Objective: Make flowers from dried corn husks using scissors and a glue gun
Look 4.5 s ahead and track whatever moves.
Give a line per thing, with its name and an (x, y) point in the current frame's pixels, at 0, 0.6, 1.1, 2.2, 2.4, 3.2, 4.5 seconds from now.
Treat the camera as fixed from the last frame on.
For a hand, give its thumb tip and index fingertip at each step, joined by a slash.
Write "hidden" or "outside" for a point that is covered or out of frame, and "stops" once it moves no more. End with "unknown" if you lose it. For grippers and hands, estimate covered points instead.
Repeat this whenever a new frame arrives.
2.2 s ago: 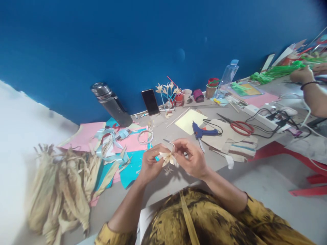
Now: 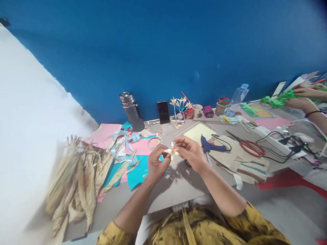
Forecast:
small corn husk petal: hidden (175, 146) (188, 146) (188, 141) (188, 138) (196, 137) (195, 138)
left hand: (170, 152)/(170, 156) (172, 153)/(172, 156) (169, 154)/(173, 155) (191, 143)/(184, 144) (191, 140)/(186, 140) (196, 137)/(194, 138) (195, 138)/(192, 139)
right hand: (174, 149)/(174, 143) (175, 150)/(176, 143) (189, 148)/(190, 142) (214, 149)/(209, 144) (214, 150)/(209, 144) (212, 153)/(216, 152) (211, 151)/(217, 154)

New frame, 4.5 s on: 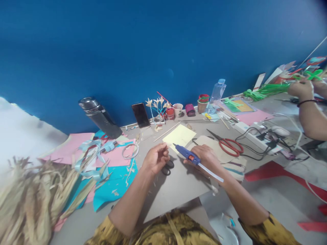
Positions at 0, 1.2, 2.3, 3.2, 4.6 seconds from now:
corn husk flower: hidden hidden (148, 169) (128, 173) (130, 173)
blue glue gun: (188, 154) hidden (179, 156) stops
small corn husk petal: (168, 144) (157, 166) (164, 157) (141, 158) (134, 168)
left hand: (167, 144)/(165, 146) (156, 168)/(156, 170) (147, 167)/(149, 168) (129, 174)/(132, 166) (132, 173)/(135, 172)
right hand: (184, 158)/(192, 159) (161, 166)/(161, 168) (164, 158)/(168, 160) (140, 159)/(144, 161) (134, 170)/(139, 173)

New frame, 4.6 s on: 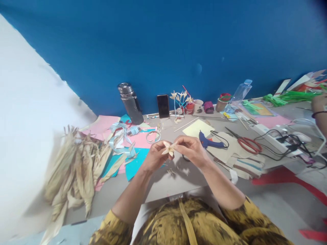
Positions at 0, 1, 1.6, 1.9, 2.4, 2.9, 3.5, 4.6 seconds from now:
left hand: (171, 149)/(170, 150) (172, 150)/(168, 148) (170, 146)/(166, 145) (171, 146)/(167, 145) (172, 147)/(169, 146) (172, 146)/(169, 147) stops
right hand: (173, 146)/(176, 150) (172, 144)/(173, 150) (170, 147)/(170, 146) (169, 147)/(169, 146) (168, 147)/(170, 147) (169, 147)/(170, 147) (168, 146)/(169, 147) (170, 146)/(168, 148)

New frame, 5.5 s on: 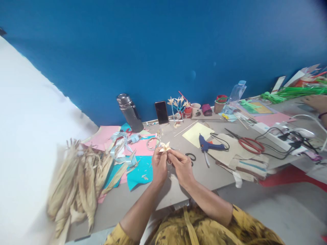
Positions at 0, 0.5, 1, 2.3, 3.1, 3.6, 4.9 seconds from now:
corn husk flower: (165, 147) (166, 149) (180, 147) (157, 146) (165, 149) (170, 151) (170, 151)
left hand: (168, 151)/(166, 154) (168, 150)/(166, 153) (168, 151)/(169, 148) (161, 148)/(161, 153) (166, 150)/(166, 157) (169, 154)/(170, 159) (171, 153)/(168, 157)
right hand: (169, 155)/(165, 154) (174, 151)/(174, 154) (181, 148)/(184, 153) (185, 183)/(188, 191) (185, 177)/(187, 185) (173, 150)/(175, 154) (172, 151)/(172, 154)

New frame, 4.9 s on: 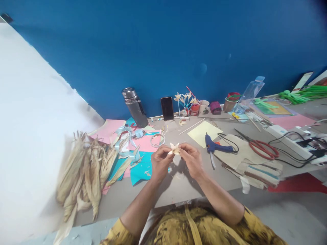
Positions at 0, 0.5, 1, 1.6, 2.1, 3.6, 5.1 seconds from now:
corn husk flower: (174, 150) (174, 149) (171, 146) (171, 150) (173, 149) (171, 157) (163, 130)
left hand: (175, 152)/(172, 156) (172, 151)/(171, 155) (167, 151)/(168, 156) (172, 152)/(171, 154) (176, 152)/(174, 156) (175, 160)/(169, 159) (168, 134)/(161, 136)
right hand: (177, 150)/(176, 153) (178, 150)/(178, 152) (172, 156)/(177, 154) (181, 156)/(180, 160) (178, 149)/(177, 153) (189, 175)/(187, 177) (167, 198)/(174, 192)

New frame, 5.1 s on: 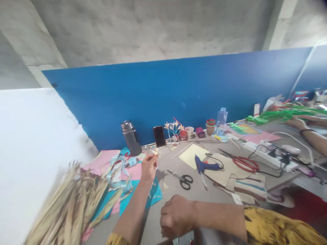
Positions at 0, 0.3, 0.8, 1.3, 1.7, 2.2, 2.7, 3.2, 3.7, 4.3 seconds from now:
corn husk flower: (155, 153) (160, 156) (161, 157) (165, 159) (169, 157) (171, 159) (171, 159) (171, 160) (173, 160) (168, 157)
left hand: (160, 157)/(154, 160) (163, 158)/(160, 161) (163, 159)/(160, 163) (165, 161)/(164, 163) (168, 162)/(167, 165) (171, 164)/(169, 161) (169, 163)/(167, 163) (171, 163)/(169, 163) (171, 164)/(170, 162) (169, 161)/(166, 162)
right hand: (162, 236)/(170, 227) (160, 227)/(168, 225) (160, 227)/(168, 225) (173, 160)/(174, 164) (170, 153)/(170, 158) (172, 154)/(175, 157) (171, 155)/(173, 158) (171, 156)/(173, 160) (172, 159)/(174, 160) (173, 155)/(173, 159)

